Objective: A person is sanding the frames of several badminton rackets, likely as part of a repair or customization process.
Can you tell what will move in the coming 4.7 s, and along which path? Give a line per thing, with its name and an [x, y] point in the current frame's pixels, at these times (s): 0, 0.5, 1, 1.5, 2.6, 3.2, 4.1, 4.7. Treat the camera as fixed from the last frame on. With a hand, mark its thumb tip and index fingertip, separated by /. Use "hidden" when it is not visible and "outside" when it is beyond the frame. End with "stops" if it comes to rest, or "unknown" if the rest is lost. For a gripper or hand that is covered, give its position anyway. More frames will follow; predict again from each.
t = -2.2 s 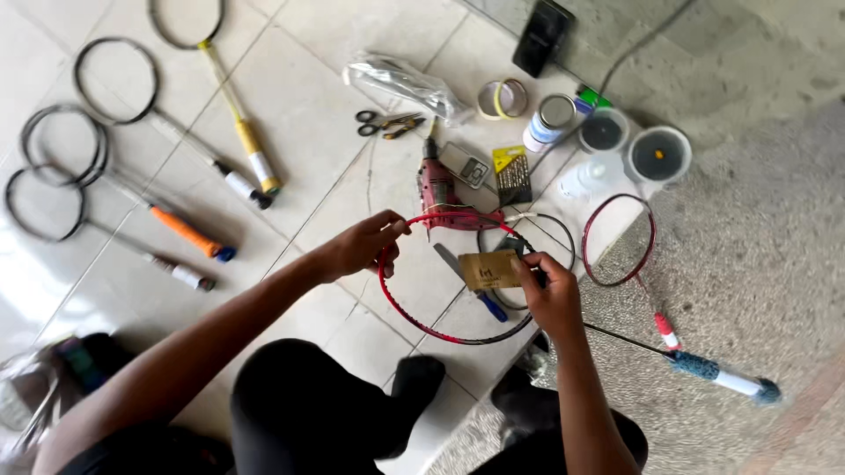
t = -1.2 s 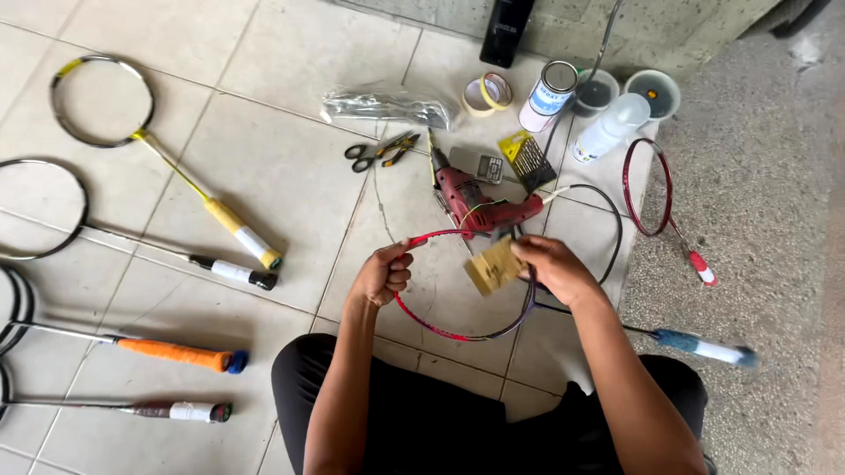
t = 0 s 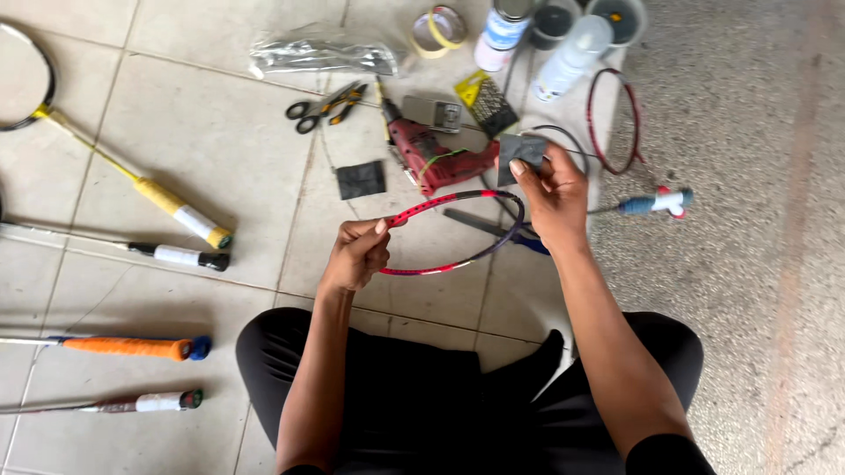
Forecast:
pink and purple badminton racket with blue grip: [526, 222] [725, 223] [743, 191] [689, 162] [695, 171] [691, 145] [705, 186] [702, 191]
sandpaper piece with tan backing: [520, 158] [711, 164] [721, 199] [662, 245] [653, 256] [662, 259] stops
left hand: [387, 224]/[377, 252] [586, 223]/[595, 243] [615, 244]/[624, 256] [605, 252]/[618, 249] [602, 265]/[607, 259] [602, 267]/[598, 253] [603, 261]/[608, 253] [603, 260]/[606, 257]
right hand: [507, 160]/[518, 151] [701, 168]/[707, 163] [712, 213]/[728, 196] [658, 250]/[654, 255] [646, 256]/[631, 262] [646, 260]/[632, 267] [651, 266]/[632, 259] [644, 298]/[647, 257]

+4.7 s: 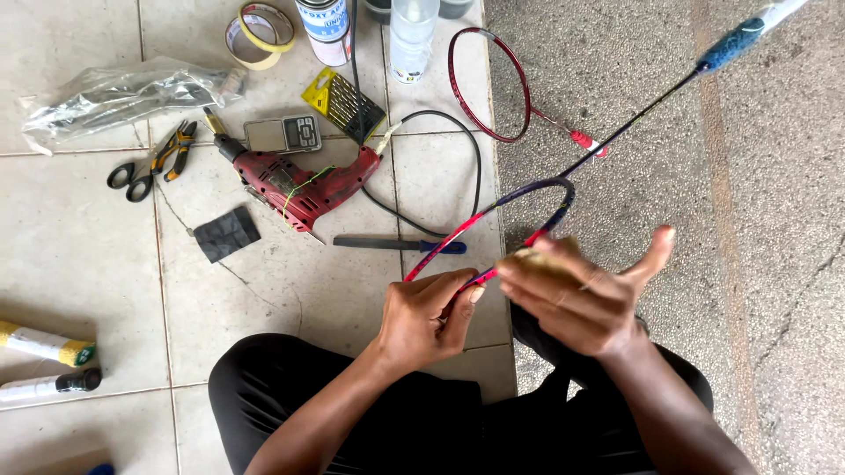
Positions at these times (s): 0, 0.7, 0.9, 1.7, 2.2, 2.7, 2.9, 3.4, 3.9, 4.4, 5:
pink and purple badminton racket with blue grip: [560, 178] [561, 183] [589, 210] [621, 232] [573, 207] [544, 169] [542, 169] [582, 206] [626, 235] [541, 165] [591, 134]
sandpaper piece with tan backing: [539, 267] [539, 262] [539, 260] [550, 251] [541, 269] [549, 259] [540, 266] [571, 248] [543, 267] [575, 266] [560, 234]
left hand: [473, 288]/[478, 282] [476, 286]/[483, 284] [470, 277]/[491, 294] [471, 282]/[491, 303] [480, 294]/[496, 305] [473, 299]/[474, 288] [470, 298]/[471, 288] [475, 297]/[491, 310] [471, 288]/[490, 309] [449, 283]/[454, 288] [370, 196]/[365, 168]
right hand: [529, 319]/[524, 268] [533, 307]/[508, 276] [519, 279]/[505, 276] [533, 282]/[511, 274] [534, 312]/[512, 278] [524, 324]/[507, 279] [526, 299]/[503, 286] [534, 289]/[518, 279] [516, 325]/[516, 270] [582, 262]/[571, 250] [580, 223]/[561, 219]

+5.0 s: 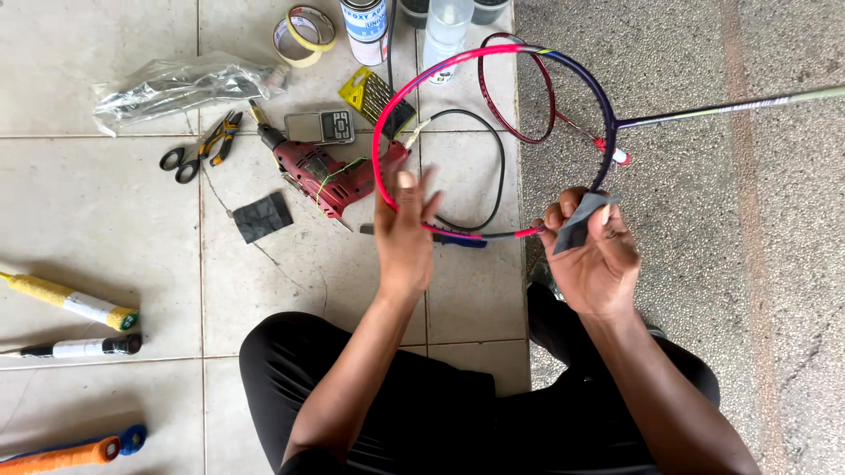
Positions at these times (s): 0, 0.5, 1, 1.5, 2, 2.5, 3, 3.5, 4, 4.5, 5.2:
pink and purple badminton racket with blue grip: [615, 124] [523, 148] [421, 143] [423, 177] [432, 185] [432, 181] [434, 178] [445, 180] [453, 184] [456, 183] [439, 205]
sandpaper piece with tan backing: [581, 220] [507, 228] [418, 216] [416, 243] [473, 257] [408, 277] [406, 275] [405, 270] [414, 264] [405, 262] [386, 270]
left hand: [405, 175]/[400, 152] [308, 204]/[325, 162] [222, 244]/[225, 204] [225, 217]/[245, 207] [268, 205]/[288, 183] [273, 225]/[289, 194] [279, 226]/[291, 194] [292, 239]/[302, 202] [314, 257]/[325, 222] [327, 263]/[355, 250] [348, 313]/[355, 317]
right hand: [601, 210]/[583, 206] [513, 212]/[502, 212] [411, 200]/[410, 203] [409, 221]/[409, 222] [472, 245]/[474, 244] [399, 275]/[386, 276] [409, 276]/[389, 275] [399, 274]/[382, 283] [402, 273]/[387, 277] [398, 266]/[379, 270] [386, 276]/[374, 284]

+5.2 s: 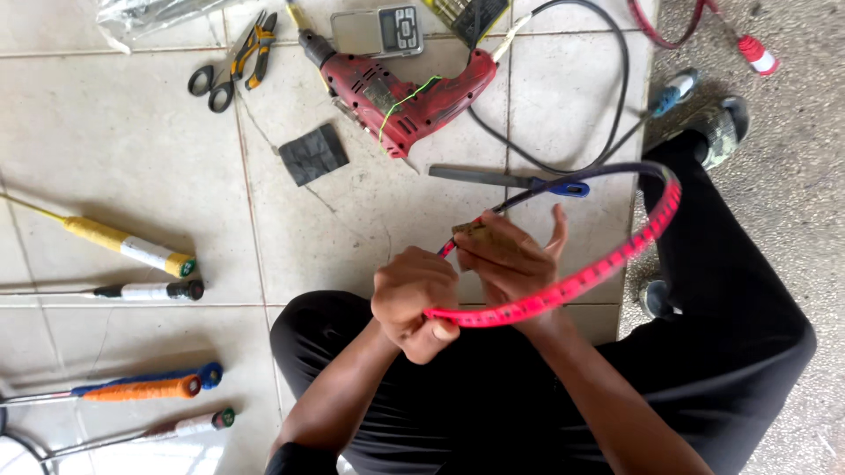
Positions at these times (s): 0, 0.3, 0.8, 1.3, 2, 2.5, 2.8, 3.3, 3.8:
pink and purple badminton racket with blue grip: [594, 172] [600, 202] [603, 224] [602, 242] [603, 232] [603, 210] [595, 194] [589, 153] [557, 143]
sandpaper piece with tan backing: [478, 237] [499, 228] [497, 243] [497, 246] [497, 252] [498, 236] [489, 238] [475, 244] [496, 250]
left hand: [459, 331]/[456, 319] [486, 393]/[470, 352] [504, 446]/[469, 383] [511, 473]/[472, 408] [510, 465]/[463, 393] [489, 421]/[457, 361] [468, 354]/[451, 330] [396, 240]/[412, 269] [353, 179]/[373, 227]
right hand: [477, 244]/[462, 254] [479, 249]/[470, 264] [501, 257]/[477, 268] [501, 261]/[484, 278] [506, 268]/[476, 280] [479, 261]/[467, 269] [478, 249]/[460, 262] [477, 249]/[454, 259] [493, 251]/[468, 262]

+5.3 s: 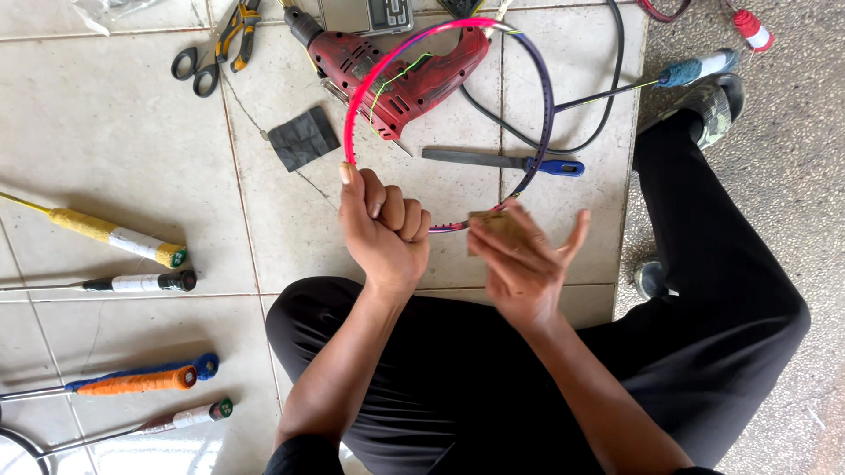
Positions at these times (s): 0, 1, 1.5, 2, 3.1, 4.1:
pink and purple badminton racket with blue grip: [553, 110] [595, 200] [599, 223] [597, 225] [588, 162] [546, 153]
sandpaper piece with tan backing: [494, 231] [485, 228] [510, 221] [507, 222] [492, 227] [523, 235]
left hand: [344, 167]/[370, 214] [497, 395]/[453, 348] [505, 439]/[465, 379] [488, 429]/[455, 364] [408, 219]/[407, 262] [342, 167]/[360, 197]
right hand: [487, 234]/[467, 248] [480, 244]/[466, 254] [499, 244]/[489, 263] [495, 238]/[481, 248] [480, 238]/[456, 245] [507, 237]/[480, 247]

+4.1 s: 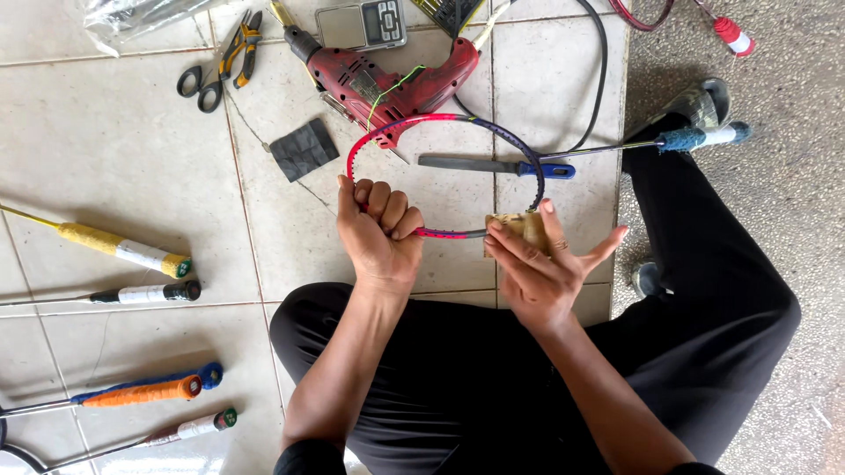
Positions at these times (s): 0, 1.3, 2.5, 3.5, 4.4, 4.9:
pink and purple badminton racket with blue grip: [537, 156] [682, 257] [593, 152] [536, 130] [526, 121] [567, 158]
sandpaper piece with tan backing: [518, 234] [599, 194] [591, 237] [559, 214] [566, 213] [573, 211]
left hand: [343, 174]/[361, 202] [479, 263]/[483, 249] [487, 272]/[477, 252] [480, 263]/[468, 238] [474, 261]/[474, 246] [476, 259]/[474, 238]
right hand: [502, 236]/[477, 246] [608, 176]/[620, 152] [556, 257]/[540, 259] [517, 239]/[508, 235] [537, 251]/[510, 242] [531, 235]/[511, 235]

